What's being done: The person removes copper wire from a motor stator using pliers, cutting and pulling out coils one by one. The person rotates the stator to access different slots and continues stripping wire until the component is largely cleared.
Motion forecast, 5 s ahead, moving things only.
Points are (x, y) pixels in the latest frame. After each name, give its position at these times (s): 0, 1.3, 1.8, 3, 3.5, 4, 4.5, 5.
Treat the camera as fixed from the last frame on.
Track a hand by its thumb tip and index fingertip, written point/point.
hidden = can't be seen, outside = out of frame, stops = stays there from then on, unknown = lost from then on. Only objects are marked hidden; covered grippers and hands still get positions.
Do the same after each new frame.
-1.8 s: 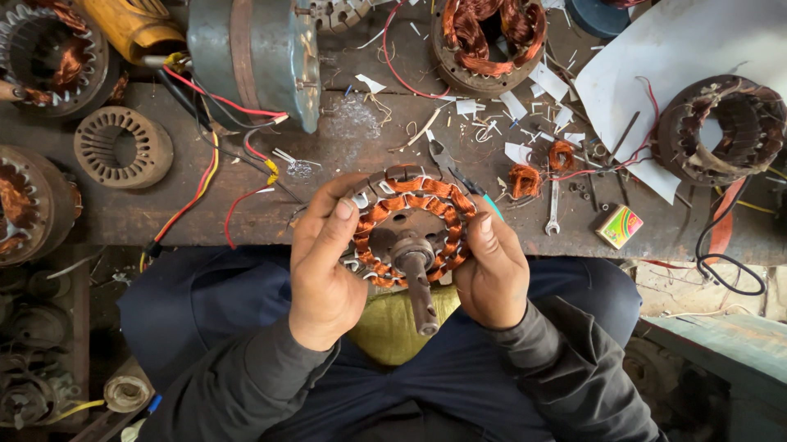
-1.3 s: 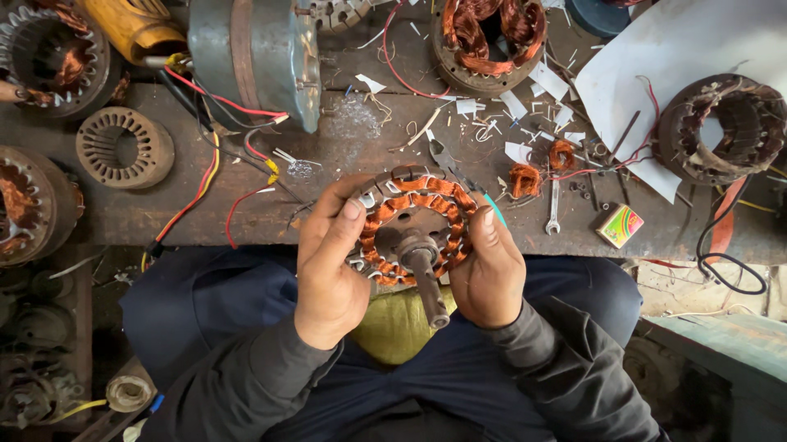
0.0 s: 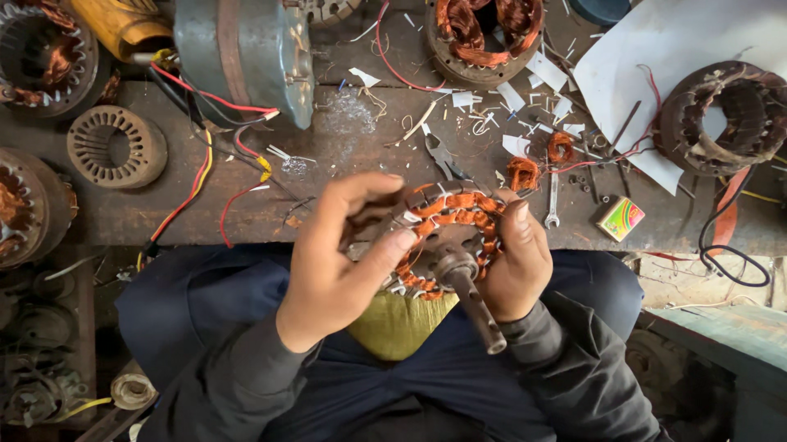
copper-wound stator with shaft: (440, 241) (443, 244) (441, 242) (405, 205) (400, 197) (395, 192) (391, 192) (390, 199)
green-handled cutting pliers: (445, 162) (445, 162) (445, 162) hidden hidden hidden (461, 188) (458, 185)
left hand: (402, 237)/(396, 198) (350, 185)/(353, 163) (402, 241)/(412, 188) (416, 226)/(390, 163) (408, 221)/(398, 167) (411, 231)/(395, 188) (419, 238)/(397, 198) (423, 240)/(400, 207)
right hand: (529, 205)/(475, 193) (536, 208)/(484, 193) (519, 251)/(475, 216) (472, 186)/(428, 160) (447, 182)/(416, 156) (442, 197)/(415, 171) (463, 188)/(460, 161) (467, 211)/(486, 201)

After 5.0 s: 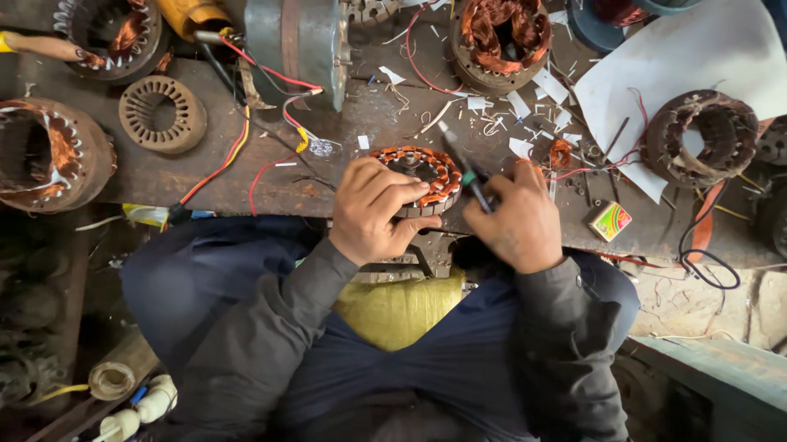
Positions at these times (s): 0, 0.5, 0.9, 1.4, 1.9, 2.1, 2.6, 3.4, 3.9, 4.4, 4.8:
copper-wound stator with shaft: (413, 179) (405, 171) (403, 165) (404, 163) (410, 162) (410, 160) (409, 156) (412, 160) (415, 157) (409, 168) (410, 176)
green-handled cutting pliers: (469, 176) (509, 236) (523, 197) (484, 218) (498, 212) (501, 207) (499, 196) (503, 217) (509, 216) (501, 239) (500, 245)
left hand: (440, 220)/(423, 186) (442, 207)/(429, 180) (441, 199)/(432, 171) (444, 197)/(435, 168) (449, 200)/(441, 169) (450, 199)/(439, 167) (450, 196)/(434, 176) (457, 199)/(438, 183) (457, 191)/(442, 187) (446, 204)/(436, 198) (447, 211)/(442, 196)
right hand: (474, 201)/(492, 193) (509, 268)/(509, 254) (541, 241)/(535, 198) (513, 260)/(498, 224) (514, 252)/(509, 245) (527, 245)/(518, 249) (545, 219)/(527, 241) (532, 252)/(525, 253) (518, 245)/(523, 233) (489, 272)/(509, 275) (521, 281)/(507, 265)

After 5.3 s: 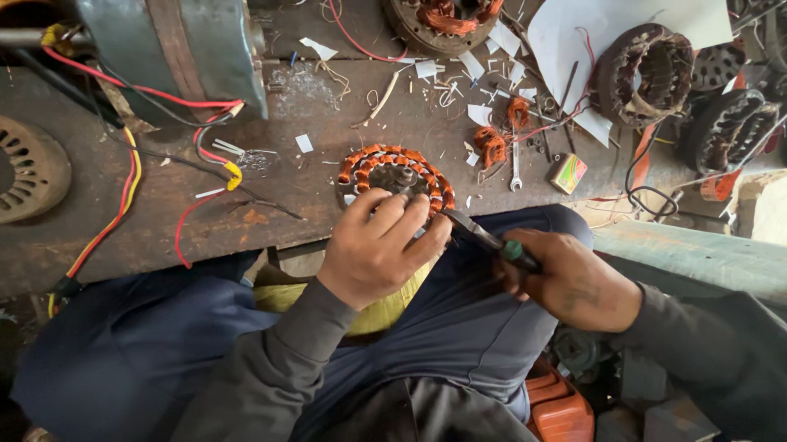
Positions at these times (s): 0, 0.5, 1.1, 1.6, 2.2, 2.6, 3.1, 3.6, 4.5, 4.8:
green-handled cutting pliers: (494, 243) (489, 252) (473, 257) (480, 271) (605, 213) (564, 185) (540, 184) (522, 173) (503, 130) (503, 130)
left hand: (443, 231)/(443, 216) (445, 231)/(445, 218) (439, 229)/(446, 217) (445, 231)/(450, 218) (450, 228)/(442, 216) (450, 223)/(447, 199) (437, 223)/(456, 205) (443, 237)/(461, 231) (428, 230)/(464, 202) (441, 232)/(468, 207)
right hand: (531, 279)/(507, 275) (507, 292)/(488, 282) (485, 303)/(473, 287) (460, 303)/(460, 283) (571, 243)/(577, 225) (565, 230)/(575, 193) (539, 221)/(543, 184) (514, 199)/(524, 179) (462, 228)/(468, 212) (461, 202)/(472, 195)

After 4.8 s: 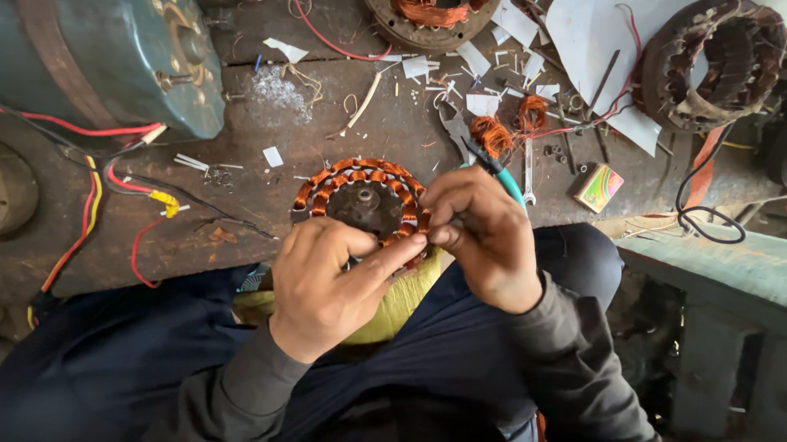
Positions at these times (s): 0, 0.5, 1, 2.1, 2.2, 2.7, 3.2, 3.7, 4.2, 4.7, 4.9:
copper-wound stator with shaft: (363, 209) (350, 210) (342, 210) (348, 192) (343, 193) (346, 212) (341, 214) (343, 218) (355, 214) (358, 219) (363, 221)
green-handled cutting pliers: (475, 149) (475, 149) (475, 149) (475, 149) (475, 149) (475, 149) (475, 149) (475, 149) (482, 151) (542, 193) (530, 244)
left hand: (404, 261)/(420, 238) (388, 266)/(395, 268) (392, 254)/(368, 227) (393, 242)/(386, 243) (398, 264)/(377, 246) (369, 162)/(347, 115) (360, 152)/(346, 120) (360, 152)/(350, 121) (393, 180)/(343, 115) (395, 180)/(374, 134) (404, 197)/(373, 132)
right hand: (429, 226)/(438, 219) (416, 228)/(423, 220) (414, 240)/(413, 222) (411, 234)/(437, 225) (409, 238)/(434, 229) (419, 228)/(431, 230) (408, 255)/(396, 240) (402, 258)/(389, 246) (465, 198)/(501, 178) (539, 210)/(538, 215) (512, 285)/(531, 276)

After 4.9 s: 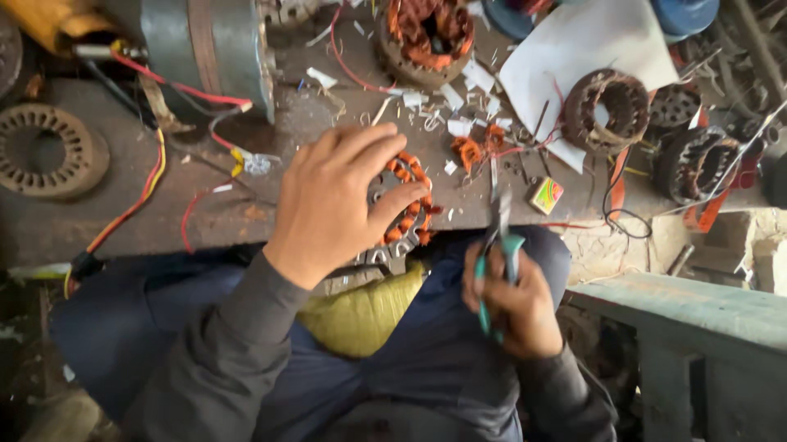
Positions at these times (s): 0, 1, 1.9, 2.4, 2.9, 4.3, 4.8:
copper-wound stator with shaft: (384, 206) (394, 208) (395, 204) (395, 204) (396, 207) (424, 208) hidden
green-handled cutting pliers: (499, 243) (468, 251) (471, 255) (473, 241) (473, 244) (476, 259) (425, 227)
left hand: (419, 188)/(398, 140) (406, 180)/(401, 144) (408, 180)/(409, 143) (418, 200)/(405, 136) (413, 190)/(406, 138) (432, 198)/(440, 143) (410, 192)/(415, 160)
right hand: (484, 278)/(498, 271) (506, 299)/(481, 247) (495, 285)/(488, 254) (454, 254)/(465, 247) (510, 284)/(472, 233) (495, 288)/(464, 265) (425, 261)/(427, 244)

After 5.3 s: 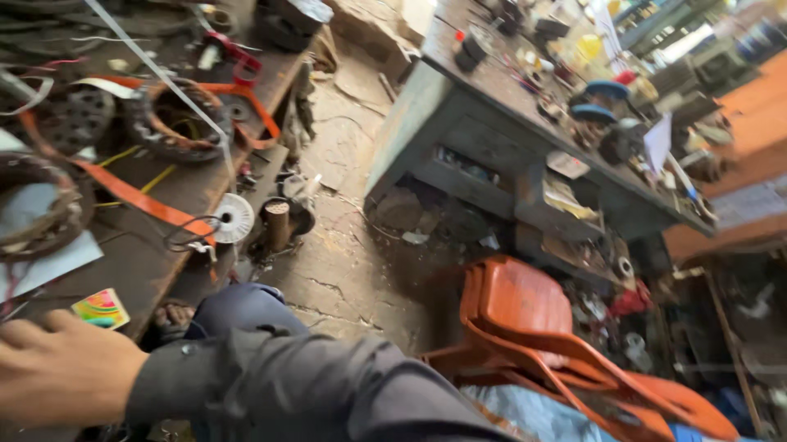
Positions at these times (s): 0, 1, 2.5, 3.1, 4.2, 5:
green-handled cutting pliers: hidden hidden outside (98, 422) outside outside
right hand: (11, 407)/(20, 402) (70, 374)/(42, 348) (167, 387)/(105, 396) (208, 368)/(146, 380) (70, 393)/(31, 373) outside

